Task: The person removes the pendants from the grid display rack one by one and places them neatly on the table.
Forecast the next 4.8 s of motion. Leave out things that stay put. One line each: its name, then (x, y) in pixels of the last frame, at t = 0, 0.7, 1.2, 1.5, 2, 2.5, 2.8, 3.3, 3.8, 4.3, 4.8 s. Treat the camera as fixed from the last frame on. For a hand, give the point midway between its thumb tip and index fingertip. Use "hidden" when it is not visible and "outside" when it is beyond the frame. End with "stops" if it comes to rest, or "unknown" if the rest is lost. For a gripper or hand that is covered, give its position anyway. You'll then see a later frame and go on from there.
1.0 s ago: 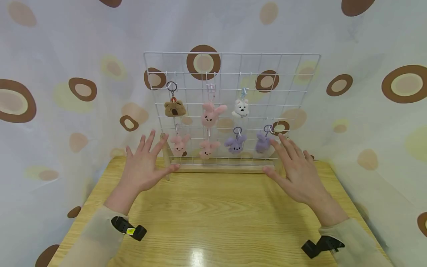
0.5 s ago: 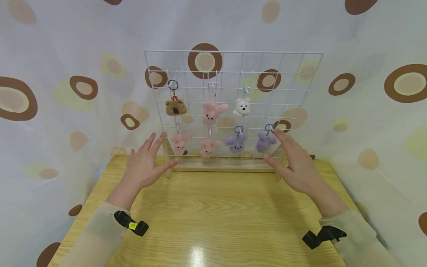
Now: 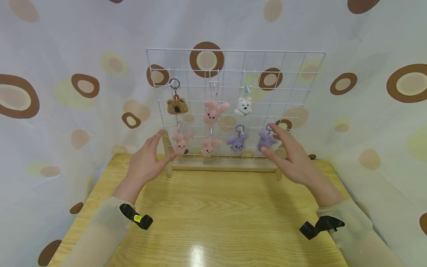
white plush dog pendant: (244, 106) (244, 106) (244, 106) (244, 106) (244, 106) (242, 106) (241, 106) (238, 106) (233, 108) (237, 108) (245, 111)
right hand: (268, 136) (265, 128) (263, 118) (261, 111) (256, 104) (252, 100) (250, 100) (250, 97) stops

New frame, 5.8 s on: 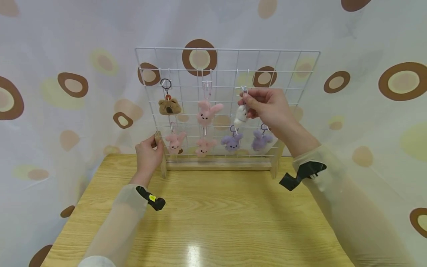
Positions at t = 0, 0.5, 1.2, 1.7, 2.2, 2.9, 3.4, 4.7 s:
white plush dog pendant: (242, 115) (247, 119) (265, 137) (276, 148) (278, 155) (279, 165) (277, 171) (274, 191)
right hand: (245, 99) (251, 102) (269, 119) (281, 131) (283, 140) (283, 148) (282, 157) (279, 176)

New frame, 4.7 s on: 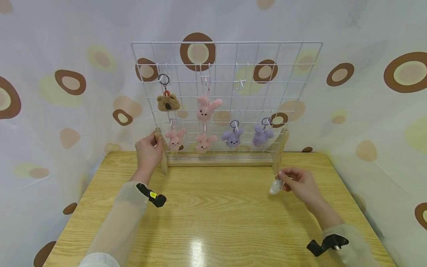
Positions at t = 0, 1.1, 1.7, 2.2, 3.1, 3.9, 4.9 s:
white plush dog pendant: (276, 187) (271, 186) (268, 183) (267, 181) stops
right hand: (281, 171) (276, 170) (273, 167) (271, 164) (267, 164) (266, 162) (257, 153)

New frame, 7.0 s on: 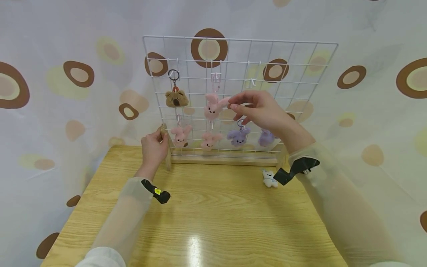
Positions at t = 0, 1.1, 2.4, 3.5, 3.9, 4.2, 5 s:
pink plush bunny pendant: (214, 106) (213, 106) (216, 108) (218, 124) (229, 132) (236, 136) (246, 154)
right hand: (234, 107) (222, 90) (222, 84) (223, 101) (234, 109) (241, 114) (255, 134)

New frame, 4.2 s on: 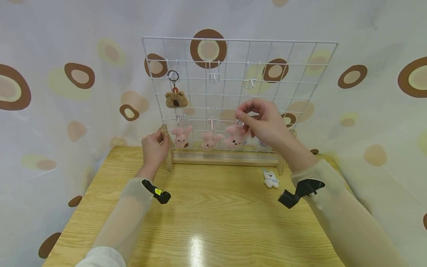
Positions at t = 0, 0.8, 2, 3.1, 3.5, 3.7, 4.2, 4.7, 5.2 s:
pink plush bunny pendant: (236, 136) (247, 154) (256, 170) (261, 185) (260, 187) (260, 186) (257, 184) (255, 183) (253, 184)
right hand: (241, 115) (255, 134) (264, 155) (267, 172) (266, 173) (265, 172) (261, 167) (257, 166) (254, 165)

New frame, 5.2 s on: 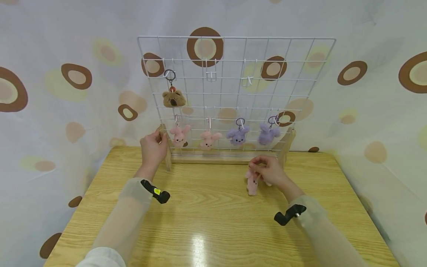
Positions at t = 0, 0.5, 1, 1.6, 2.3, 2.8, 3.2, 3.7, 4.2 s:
right hand: (253, 164) (249, 163) (247, 162) (251, 161) (250, 162) (251, 162) (250, 161) (249, 157) (249, 149)

